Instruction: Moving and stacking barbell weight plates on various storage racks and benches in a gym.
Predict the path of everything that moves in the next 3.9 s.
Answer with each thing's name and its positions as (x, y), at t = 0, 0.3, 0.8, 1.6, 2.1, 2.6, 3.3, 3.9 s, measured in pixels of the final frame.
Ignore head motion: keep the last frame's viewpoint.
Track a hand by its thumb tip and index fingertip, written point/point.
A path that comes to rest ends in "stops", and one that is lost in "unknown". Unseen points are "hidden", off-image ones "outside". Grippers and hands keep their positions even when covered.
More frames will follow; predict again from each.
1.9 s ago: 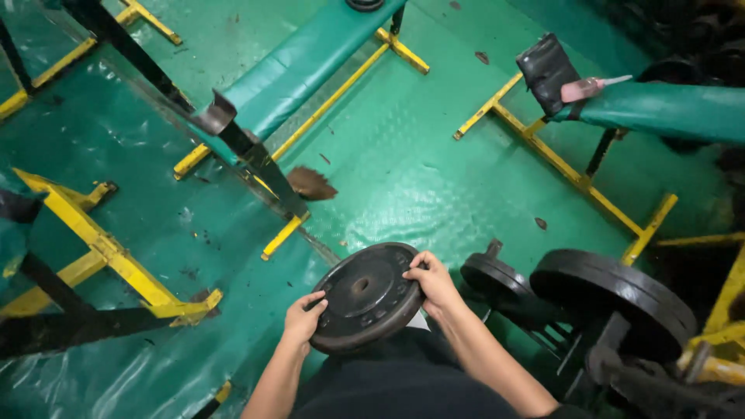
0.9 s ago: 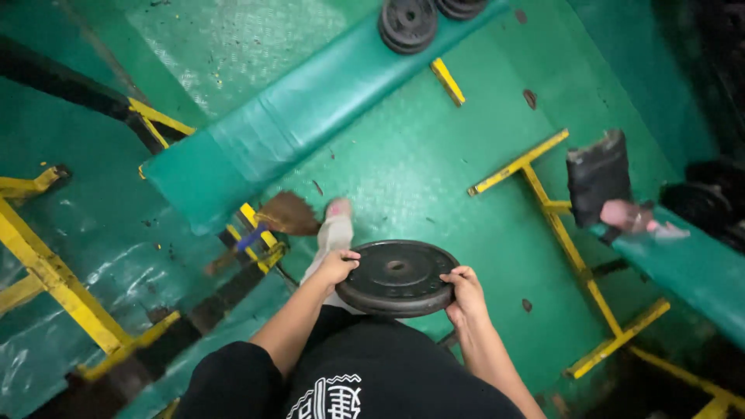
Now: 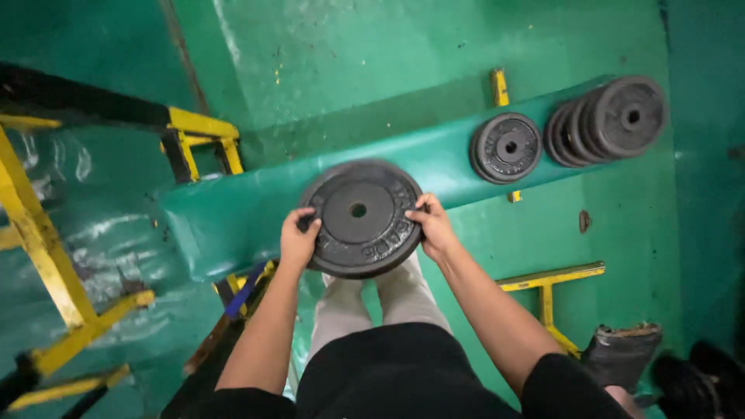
large black weight plate: (360, 216) (354, 203) (353, 197) (342, 194) (325, 197) (327, 197) (345, 202) (345, 202)
left hand: (320, 220)/(312, 210) (320, 218)/(287, 200) (329, 221)/(293, 203) (347, 238)/(318, 180) (331, 241)/(303, 185) (330, 255)/(306, 198) (327, 307)/(346, 245) (371, 373)/(416, 329)
right hand: (408, 213)/(419, 203) (397, 200)/(411, 168) (392, 189)/(406, 178) (379, 182)/(398, 169) (363, 197)/(379, 180) (337, 240)/(326, 187) (389, 322)/(426, 272) (413, 408)/(467, 400)

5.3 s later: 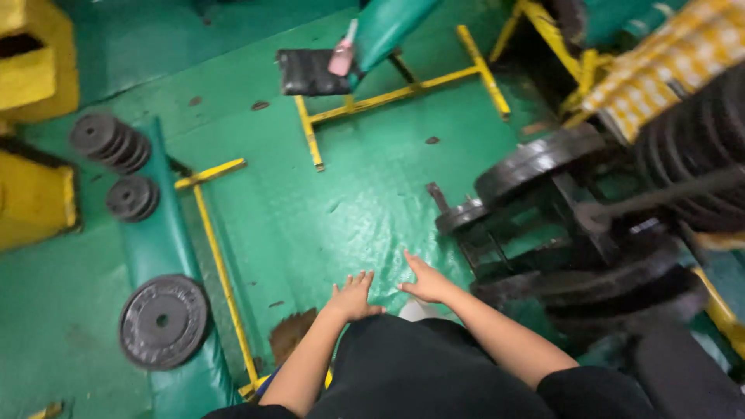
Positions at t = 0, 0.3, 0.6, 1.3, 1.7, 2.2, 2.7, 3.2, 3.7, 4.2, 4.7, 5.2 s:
left hand: (384, 312)/(369, 268) (414, 326)/(405, 277) (460, 345)/(444, 296) (489, 361)/(474, 312) (464, 368)/(462, 319) (472, 374)/(472, 322) (495, 371)/(500, 314) (518, 367)/(524, 308) (601, 368)/(585, 309) (599, 366)/(575, 316) (594, 357)/(582, 307) (587, 349)/(573, 302)
right hand: (400, 287)/(407, 249) (427, 306)/(433, 269) (462, 331)/(465, 288) (485, 348)/(487, 307) (459, 356)/(468, 317) (467, 354)/(481, 320) (503, 354)/(533, 321) (566, 347)/(608, 326) (617, 353)/(672, 323) (608, 367)/(632, 330) (599, 354)/(634, 323) (593, 348)/(623, 317)

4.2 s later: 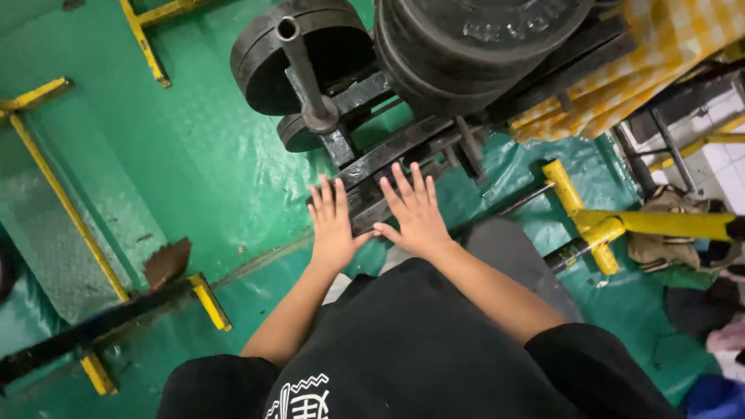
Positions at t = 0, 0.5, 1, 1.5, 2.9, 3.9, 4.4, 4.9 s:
left hand: (380, 233)/(336, 180) (373, 224)/(344, 171) (367, 218)/(334, 167) (380, 217)/(356, 162) (364, 216)/(373, 174) (364, 197)/(378, 160) (360, 189)/(375, 162) (360, 190)/(376, 164)
right hand: (376, 227)/(383, 179) (368, 217)/(385, 171) (364, 213)/(376, 169) (422, 189)/(402, 162) (423, 188)/(397, 174) (414, 174)/(382, 149) (406, 170)/(374, 154) (400, 166)/(373, 150)

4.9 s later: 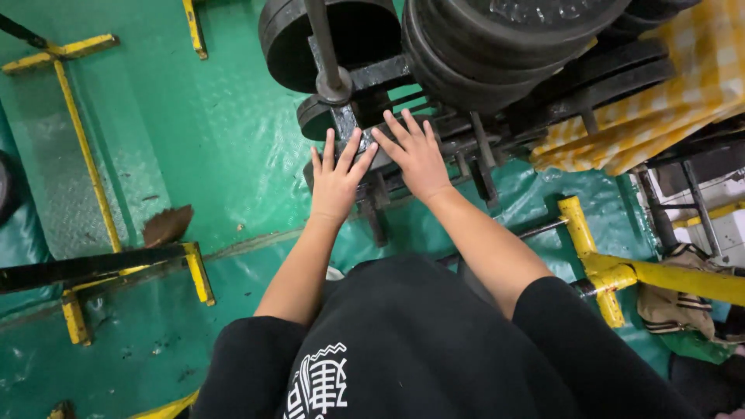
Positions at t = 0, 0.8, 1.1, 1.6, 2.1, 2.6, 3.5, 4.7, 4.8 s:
left hand: (355, 170)/(375, 145) (371, 187)/(371, 131) (359, 168)/(380, 135) (349, 147)/(374, 117) (387, 140)/(397, 96) (487, 125)/(505, 84) (511, 84)/(542, 47) outside outside
right hand: (401, 153)/(374, 130) (387, 182)/(400, 128) (368, 176)/(404, 118) (362, 147)/(397, 97) (388, 132)/(407, 92) (517, 101)/(527, 79) (558, 88)/(590, 30) outside outside

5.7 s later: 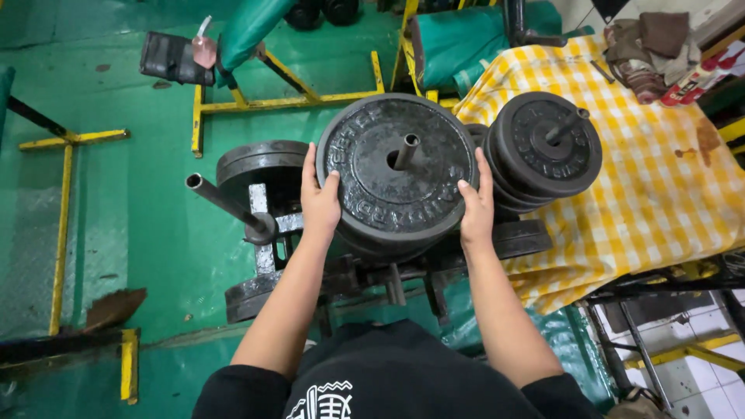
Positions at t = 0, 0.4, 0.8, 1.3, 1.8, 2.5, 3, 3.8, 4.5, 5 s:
large black weight plate marked Standard: (398, 162) (398, 162) (398, 162) (398, 162) (397, 163) (399, 165) (401, 168) (403, 164) (399, 164) (371, 116)
left hand: (335, 174)/(313, 143) (335, 173)/(316, 144) (335, 176)/(316, 146) (335, 178)/(317, 148) (332, 176)/(318, 147) (334, 181)/(315, 143) (326, 176)/(313, 149) (309, 166)/(318, 144) (325, 183)/(317, 156) (266, 132)/(238, 93)
right hand: (461, 186)/(476, 151) (463, 184)/(476, 152) (461, 185)/(477, 152) (463, 188)/(479, 152) (457, 184)/(474, 150) (457, 178)/(460, 160) (461, 176)/(461, 161) (463, 182)/(487, 146) (467, 179)/(483, 138) (477, 164)/(523, 88)

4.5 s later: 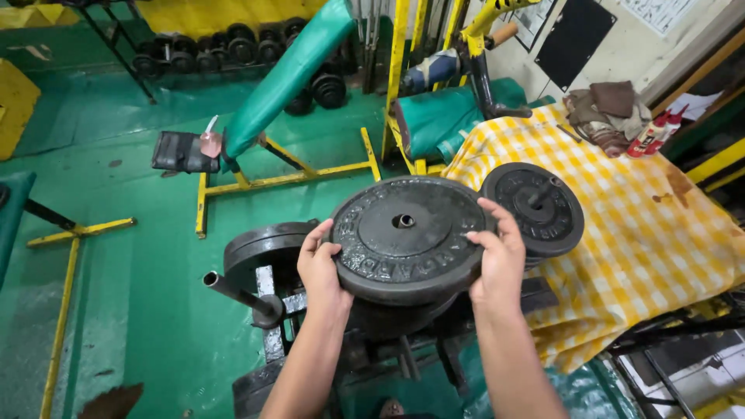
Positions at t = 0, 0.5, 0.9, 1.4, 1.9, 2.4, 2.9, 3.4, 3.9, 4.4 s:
large black weight plate marked Standard: (406, 233) (388, 195) (278, 215) (93, 272) (176, 332) (195, 328) (157, 318) (93, 341) (44, 357) (37, 351)
left hand: (338, 250)/(330, 225) (287, 210)/(264, 178) (180, 252)/(148, 207) (3, 334)/outside (136, 379)/(145, 371) (166, 373)/(165, 379) (135, 366)/(136, 380) (77, 389)/(79, 401) (35, 402)/outside (36, 390)/(40, 409)
right hand: (471, 241)/(481, 203) (476, 231)/(509, 165) (374, 233)/(390, 158) (163, 257)/(156, 202) (191, 285)/(186, 271) (205, 282)/(201, 278) (161, 275)/(158, 271) (94, 297)/(89, 294) (33, 316)/(24, 316) (26, 313)/(28, 311)

